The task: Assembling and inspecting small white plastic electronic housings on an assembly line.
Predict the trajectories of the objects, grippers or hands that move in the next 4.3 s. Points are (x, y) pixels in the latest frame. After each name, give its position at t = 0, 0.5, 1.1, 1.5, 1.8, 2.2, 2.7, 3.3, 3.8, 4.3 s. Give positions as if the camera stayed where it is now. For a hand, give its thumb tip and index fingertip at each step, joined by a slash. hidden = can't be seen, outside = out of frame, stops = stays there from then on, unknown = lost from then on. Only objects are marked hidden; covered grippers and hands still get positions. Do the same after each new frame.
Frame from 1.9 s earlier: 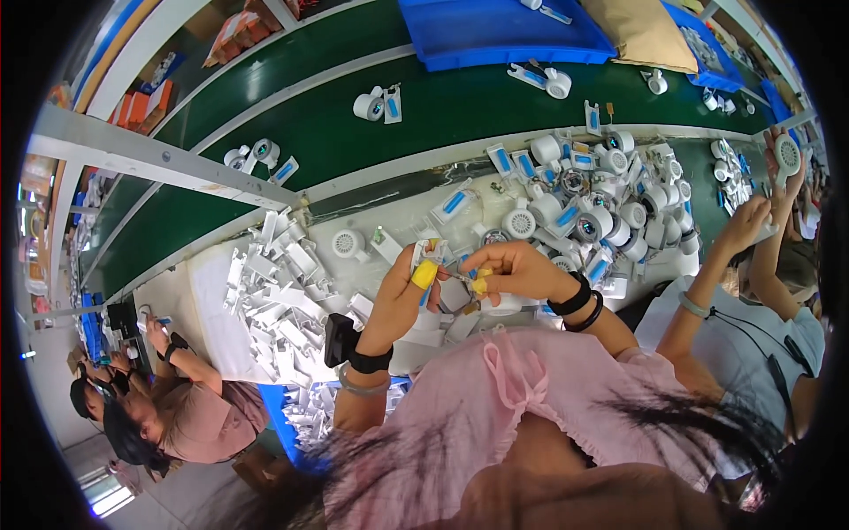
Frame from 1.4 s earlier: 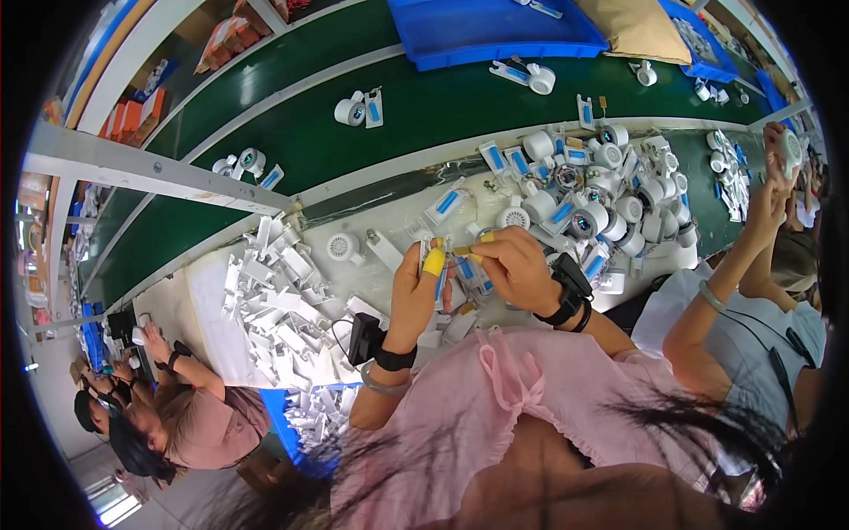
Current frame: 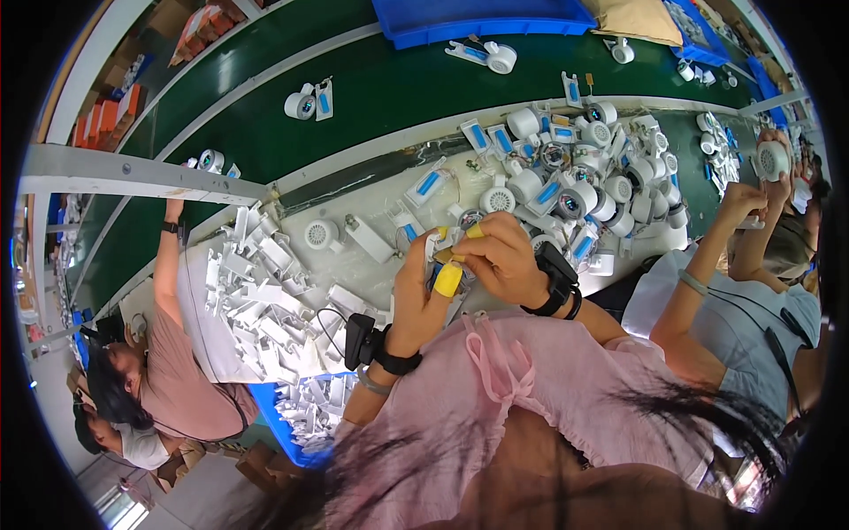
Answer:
white mini fan assembly with blue battery: (442, 262) (438, 260) (388, 174) (334, 85) stops
white mini fan assembly with blue battery: (341, 236) (341, 236) (341, 236) (341, 236) (333, 229) (330, 237) (402, 259) (420, 256) (433, 264) (435, 260)
left hand: (446, 268)/(438, 232) (443, 263)/(443, 231) (383, 158)/(392, 154) (337, 179)/(333, 166) (377, 241)/(357, 247) (339, 240)/(356, 243) (385, 258)/(407, 254) (405, 256)/(417, 243) (421, 246)/(437, 240) (438, 262)/(439, 239)
right hand: (467, 257)/(461, 248) (465, 258)/(461, 248) (468, 240)/(456, 222) (469, 245)/(456, 231) (460, 259)/(445, 249) (458, 267)/(442, 255) (442, 261)/(423, 250) (461, 246)/(462, 233) (461, 250)/(453, 239) (462, 258)/(455, 250)

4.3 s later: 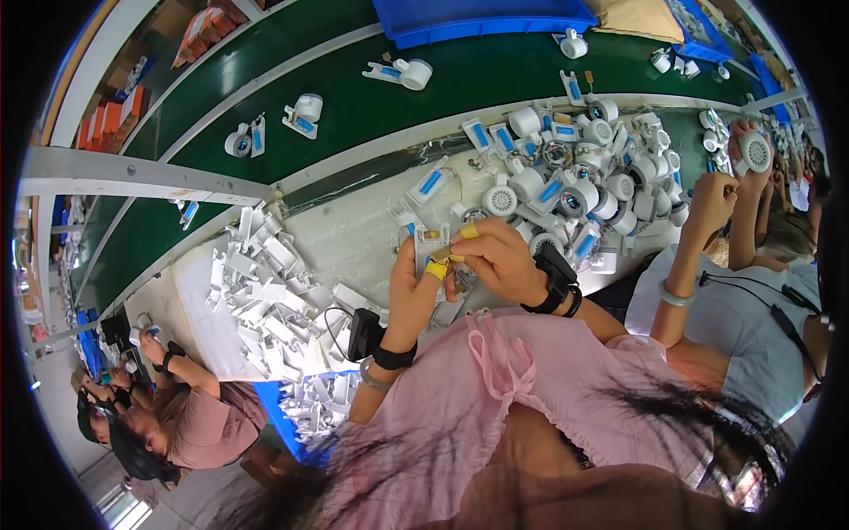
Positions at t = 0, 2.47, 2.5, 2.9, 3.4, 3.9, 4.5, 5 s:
white mini fan assembly with blue battery: (434, 258) (246, 105) stops
white mini fan assembly with lit display: (403, 73) (332, 104) (342, 97) (330, 110) (353, 164) (493, 265) (563, 229) (618, 198)
white mini fan assembly with blue battery: hidden hidden hidden hidden (358, 232) (358, 232) (358, 232) (333, 218)
left hand: (440, 260)/(440, 237) (360, 101)/(333, 106) (367, 95)/(337, 101) (358, 112)/(348, 116) (369, 204)/(360, 156) (480, 291)/(473, 241) (361, 263)/(356, 247) (383, 243)/(359, 237)
right hand: (464, 256)/(457, 249) (465, 243)/(457, 235) (467, 242)/(459, 233) (464, 250)/(454, 243) (449, 265)/(440, 255) (477, 218)/(457, 225) (615, 167)/(617, 161) (533, 193)/(527, 169)

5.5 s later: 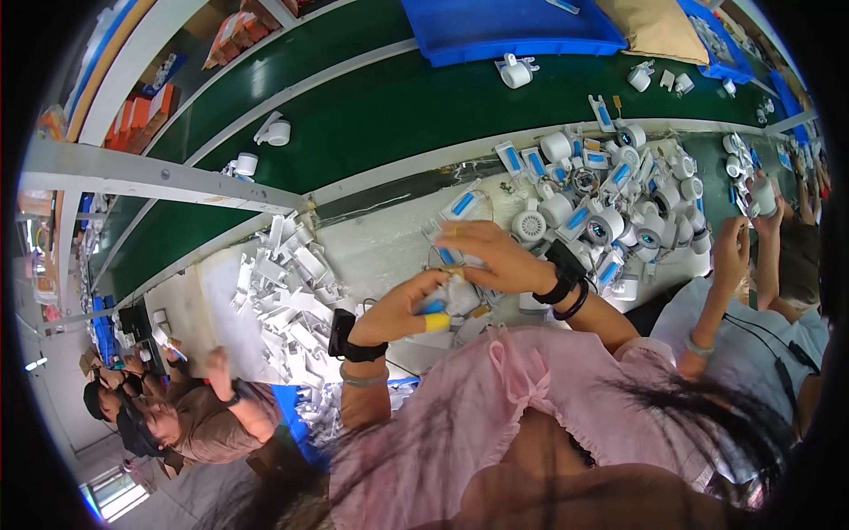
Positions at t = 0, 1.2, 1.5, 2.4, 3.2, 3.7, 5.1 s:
white mini fan assembly with blue battery: (451, 285) (460, 268) (466, 269) (469, 272) (465, 270) (447, 288) (287, 199)
left hand: (440, 320)/(450, 278) (464, 267)/(458, 251) (471, 281)/(462, 253) (482, 290)/(470, 255) (476, 282)/(472, 257) (439, 287)/(449, 274) (437, 339)/(427, 304)
right hand: (467, 260)/(447, 239) (494, 261)/(492, 253) (492, 269)/(486, 261) (489, 279)/(488, 267) (493, 280)/(487, 270) (476, 300)/(463, 283) (478, 302)/(471, 297)

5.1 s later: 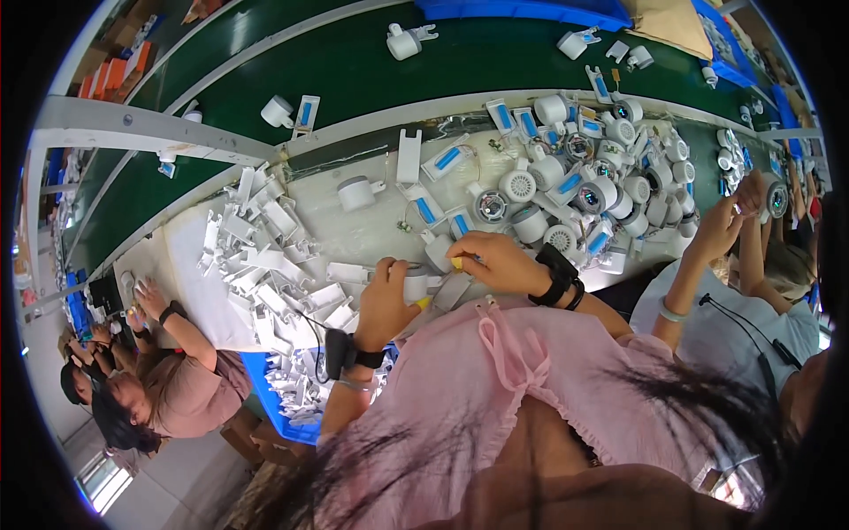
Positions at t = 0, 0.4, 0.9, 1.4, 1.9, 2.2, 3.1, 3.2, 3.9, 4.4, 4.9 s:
white mini fan assembly with blue battery: (417, 285) (431, 259) (466, 235) (487, 213) (491, 276) (478, 276) (470, 257) (469, 258) (474, 266) (481, 266) (461, 249)
left hand: (415, 304)/(406, 265) (428, 285)/(411, 250) (456, 257)/(422, 206) (463, 250)/(457, 221) (454, 267)/(461, 248) (446, 264)/(452, 240) (456, 262)/(452, 224) (455, 263)/(451, 224) (453, 270)/(456, 235) (462, 267)/(461, 237) (451, 253)/(456, 238)
right hand: (462, 265)/(455, 258) (467, 256)/(466, 269) (482, 222)/(469, 242) (483, 220)/(472, 224) (498, 262)/(482, 274) (479, 283)/(477, 281) (479, 256)/(478, 247) (479, 256)/(477, 247) (472, 265)/(471, 258) (473, 266)/(473, 257) (466, 257)/(467, 251)

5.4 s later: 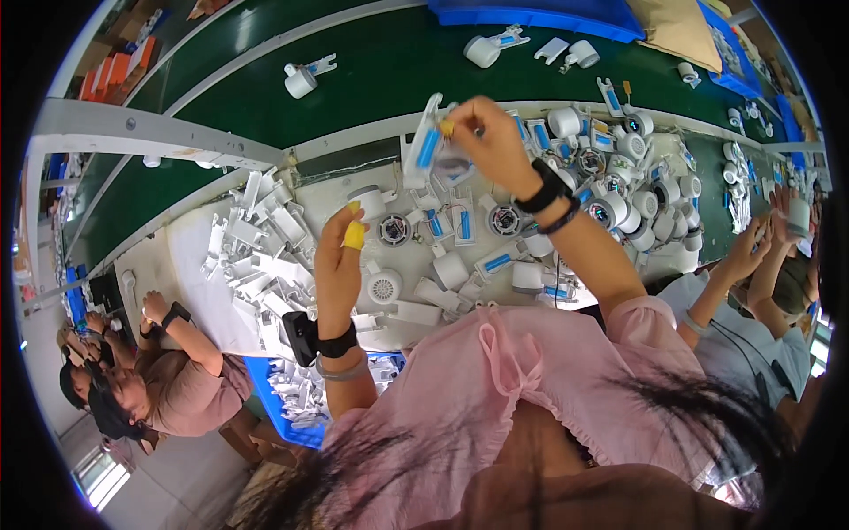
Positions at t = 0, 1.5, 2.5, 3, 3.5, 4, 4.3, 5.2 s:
white mini fan assembly with blue battery: (439, 148) (260, 92) stops
white mini fan assembly with blue battery: (393, 293) (379, 310) (426, 239) (438, 234) (441, 235) (425, 248) (429, 252) (440, 235)
left hand: (357, 231)/(356, 209) (383, 306)/(378, 285) (429, 246)/(429, 215) (436, 255)/(435, 215) (435, 260)/(438, 219) (435, 255)/(430, 224) (437, 256)/(432, 225) (441, 245)/(443, 227)
right hand: (452, 127)/(453, 124) (426, 298)/(413, 297) (460, 237)/(452, 228) (460, 241)/(452, 231) (462, 242)/(455, 232) (450, 246)/(442, 239) (454, 248)/(446, 242) (453, 250)/(449, 240)

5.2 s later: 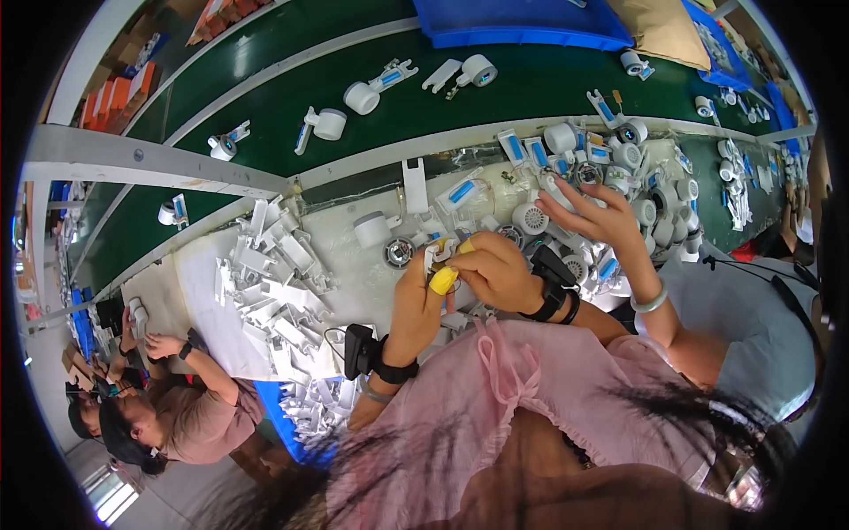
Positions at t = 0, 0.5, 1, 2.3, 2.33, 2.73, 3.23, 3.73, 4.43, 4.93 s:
white mini fan assembly with blue battery: (442, 262) (445, 255) (438, 200) (338, 91) (338, 91) (338, 91) (338, 91) (338, 91) (382, 88) (397, 100)
white mini fan assembly with blue battery: (374, 89) (374, 89) (374, 89) (513, 166) (529, 164) hidden hidden hidden hidden hidden
white mini fan assembly with dark display: (463, 73) (463, 73) (463, 73) (463, 73) (463, 73) (401, 68) (517, 109) (659, 140) (656, 150) hidden
left hand: (445, 268)/(446, 250) (447, 268)/(453, 259) (403, 205)/(400, 185) (404, 208)/(394, 183) (394, 201)/(385, 180) (398, 114)/(392, 105) (512, 165)/(513, 158) (374, 150)/(349, 127) (365, 143)/(352, 114) (371, 148)/(354, 129)
right hand: (457, 272)/(452, 263) (460, 270)/(456, 264) (455, 192)/(450, 185) (501, 162)/(493, 170) (518, 161)/(512, 168) (629, 180)/(635, 181) (536, 154)/(519, 150) (648, 154)/(654, 146) (646, 164)/(652, 148) (561, 82)/(572, 62)

